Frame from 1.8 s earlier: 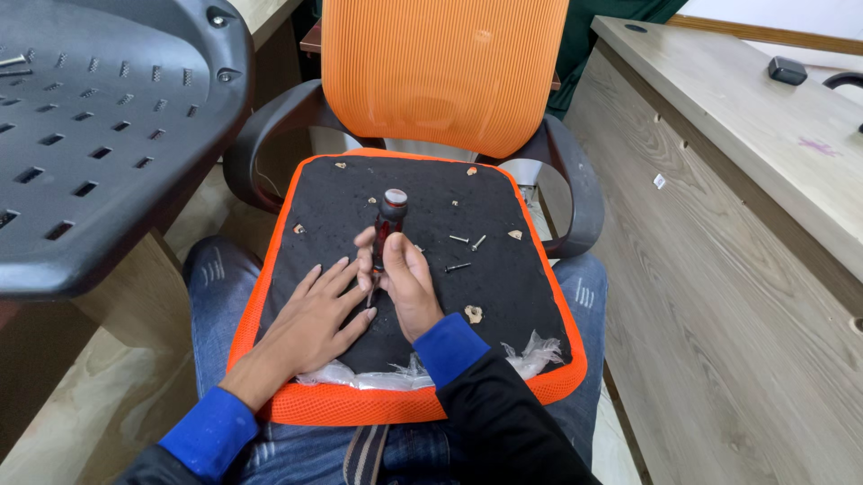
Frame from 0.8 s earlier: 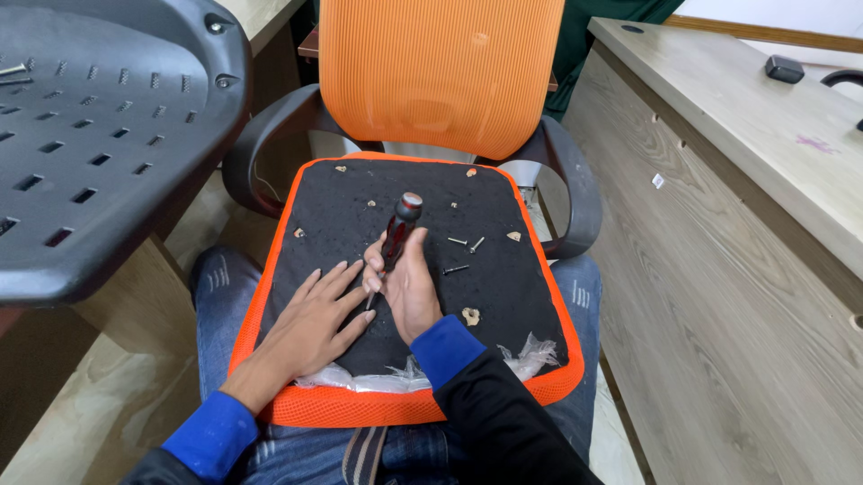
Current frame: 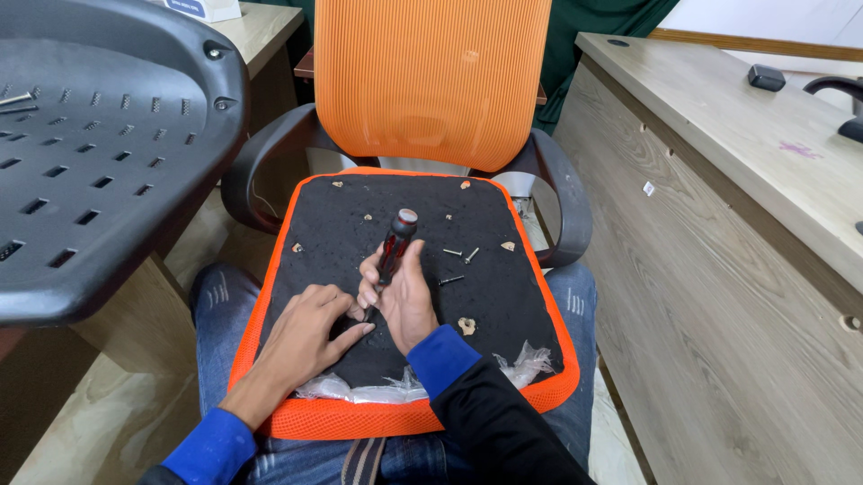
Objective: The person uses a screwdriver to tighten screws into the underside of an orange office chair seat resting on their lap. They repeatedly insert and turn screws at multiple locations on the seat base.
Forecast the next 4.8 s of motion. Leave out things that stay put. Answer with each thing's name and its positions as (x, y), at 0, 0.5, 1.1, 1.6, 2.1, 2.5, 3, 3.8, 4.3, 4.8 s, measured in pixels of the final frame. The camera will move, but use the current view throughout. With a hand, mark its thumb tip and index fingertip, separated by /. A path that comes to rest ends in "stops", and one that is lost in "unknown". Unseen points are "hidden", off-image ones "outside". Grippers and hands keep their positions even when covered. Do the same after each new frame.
left hand: (368, 332)/(352, 313) (369, 331)/(358, 315) (344, 308)/(332, 307) (346, 310)/(341, 303) (349, 311)/(346, 308) (355, 309)/(327, 311) (343, 314)/(358, 283) (365, 334)/(357, 315) (364, 332)/(357, 314) (376, 342)/(359, 288)

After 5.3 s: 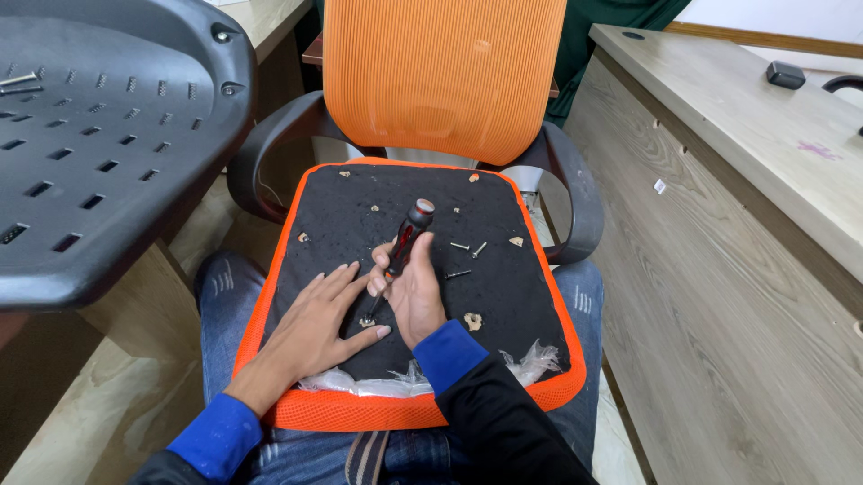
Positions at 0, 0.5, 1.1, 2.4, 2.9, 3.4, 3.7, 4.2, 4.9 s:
left hand: (386, 334)/(370, 275) (385, 336)/(372, 281) (385, 335)/(371, 280) (384, 333)/(370, 280) (383, 333)/(372, 282) (385, 334)/(372, 280) (383, 335)/(371, 282) (384, 333)/(371, 281) (373, 320)/(368, 281)

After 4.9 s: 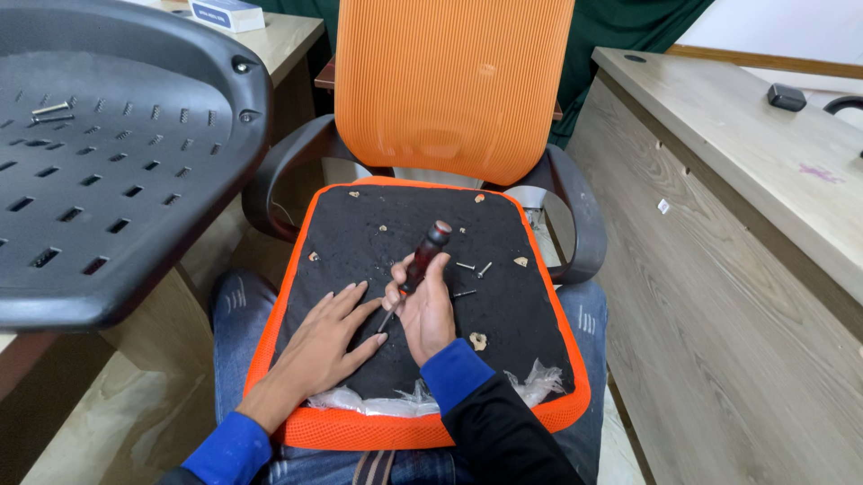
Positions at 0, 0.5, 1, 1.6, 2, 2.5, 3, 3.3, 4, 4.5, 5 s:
red and black screwdriver: (417, 269) (419, 271) (418, 276) (417, 273) (418, 277) (420, 276) (418, 276) (414, 276) (421, 282) (437, 281) (403, 315)
black screw: (379, 333) (378, 330) (377, 336) (378, 337) (378, 340) (381, 340) (380, 340) (380, 339) (379, 341) (340, 333) (340, 333)
left hand: (380, 340)/(376, 300) (381, 344)/(374, 326) (378, 347)/(366, 330) (377, 345)/(366, 329) (378, 347)/(369, 333) (379, 349)/(367, 337) (378, 348)/(369, 337) (378, 348)/(368, 336) (378, 349)/(368, 335) (357, 347)/(354, 322) (359, 340)/(354, 322)
right hand: (450, 255)/(409, 268) (455, 251)/(407, 269) (454, 258)/(416, 267) (452, 257)/(411, 269) (455, 259)/(409, 271) (457, 254)/(410, 271) (452, 257)/(414, 267) (451, 254)/(398, 269) (460, 254)/(409, 277) (435, 252)/(419, 270) (423, 286)/(432, 281)

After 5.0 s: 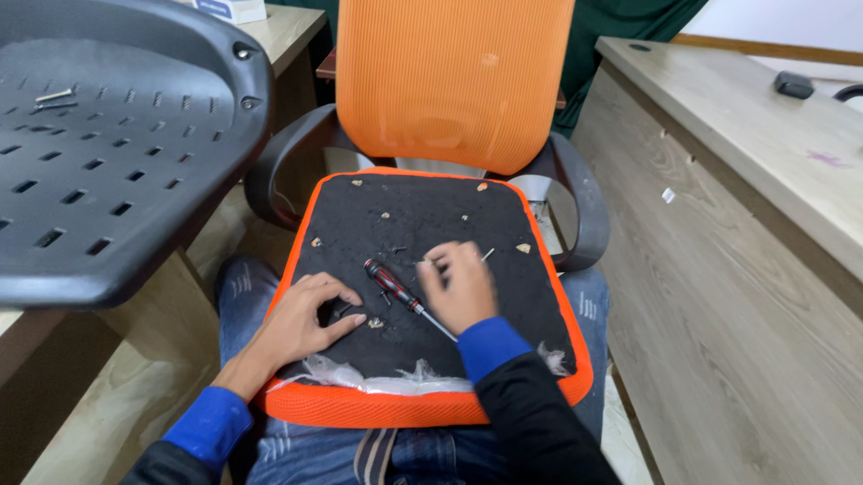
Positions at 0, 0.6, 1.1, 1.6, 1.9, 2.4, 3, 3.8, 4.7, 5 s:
red and black screwdriver: (403, 294) (403, 294) (403, 294) (403, 294) (403, 294) (403, 294) (404, 286) (531, 255) (529, 262) (516, 257)
black screw: hidden (460, 290) (490, 291) (483, 309) (476, 315) stops
left hand: (359, 321)/(354, 304) (366, 320)/(365, 301) (412, 342)/(414, 314) (415, 343)/(415, 307) (414, 343)/(416, 311) (414, 342)/(416, 304) (389, 331)/(392, 306) (466, 363)/(461, 321) (484, 362)/(472, 320) (472, 376)/(468, 331)
right hand: (423, 268)/(432, 263) (464, 294)/(468, 290) (496, 289)/(493, 283) (484, 313)/(484, 301) (478, 319)/(479, 309) (465, 319)/(477, 308) (409, 295)/(419, 289) (527, 259)/(527, 242) (522, 256)/(512, 249) (510, 261)/(503, 253)

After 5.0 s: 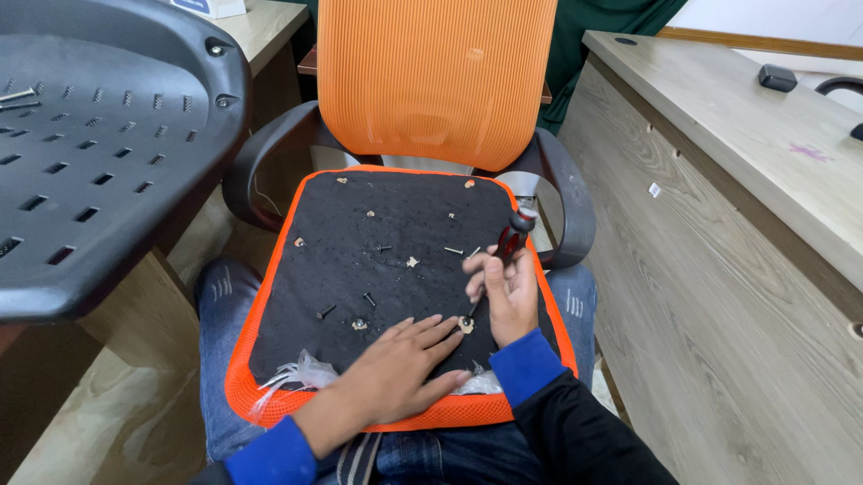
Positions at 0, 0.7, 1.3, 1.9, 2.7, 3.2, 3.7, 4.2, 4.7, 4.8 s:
red and black screwdriver: (504, 256) (507, 253) (509, 255) (510, 255) (516, 259) (521, 261) (516, 259) (508, 256) (502, 253) (500, 250)
left hand: (461, 379)/(457, 332) (423, 366)/(425, 329) (425, 360)/(414, 297) (415, 352)/(422, 309) stops
right hand: (498, 260)/(491, 251) (502, 249)/(494, 247) (530, 254)/(496, 237) (514, 253)/(495, 247) (526, 252)/(499, 245) (537, 250)/(504, 246) (526, 244)/(501, 247) (523, 251)/(488, 240) (519, 255)/(483, 241) (505, 254)/(485, 246)

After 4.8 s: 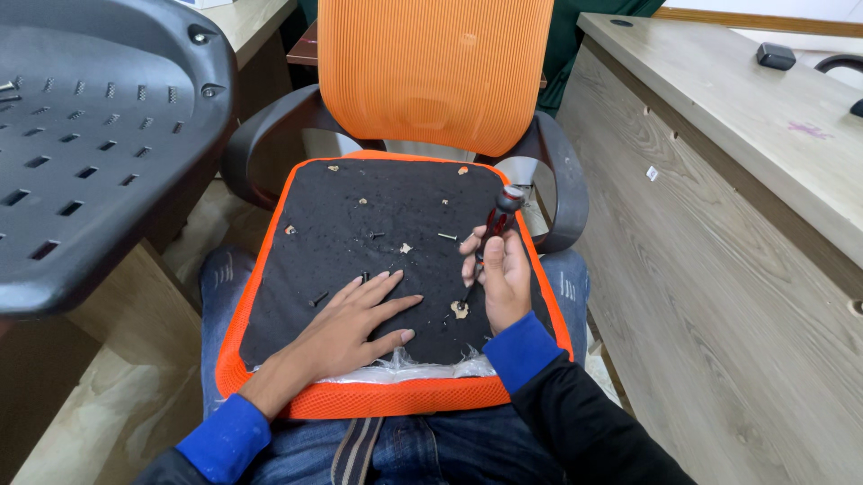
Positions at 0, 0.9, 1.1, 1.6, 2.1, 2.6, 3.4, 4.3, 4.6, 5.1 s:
left hand: (408, 339)/(416, 300) (408, 338)/(416, 301) (408, 338)/(416, 301) (408, 337)/(416, 300) (408, 338)/(416, 302) (407, 337)/(416, 301) (407, 337)/(416, 301) (391, 305)/(374, 262) (390, 308)/(374, 260) (387, 315)/(378, 266)
right hand: (499, 240)/(479, 232) (499, 235)/(487, 228) (518, 240)/(486, 226) (508, 237)/(483, 224) (495, 237)/(480, 232) (501, 235)/(492, 229) (508, 238)/(478, 230) (516, 236)/(483, 227) stops

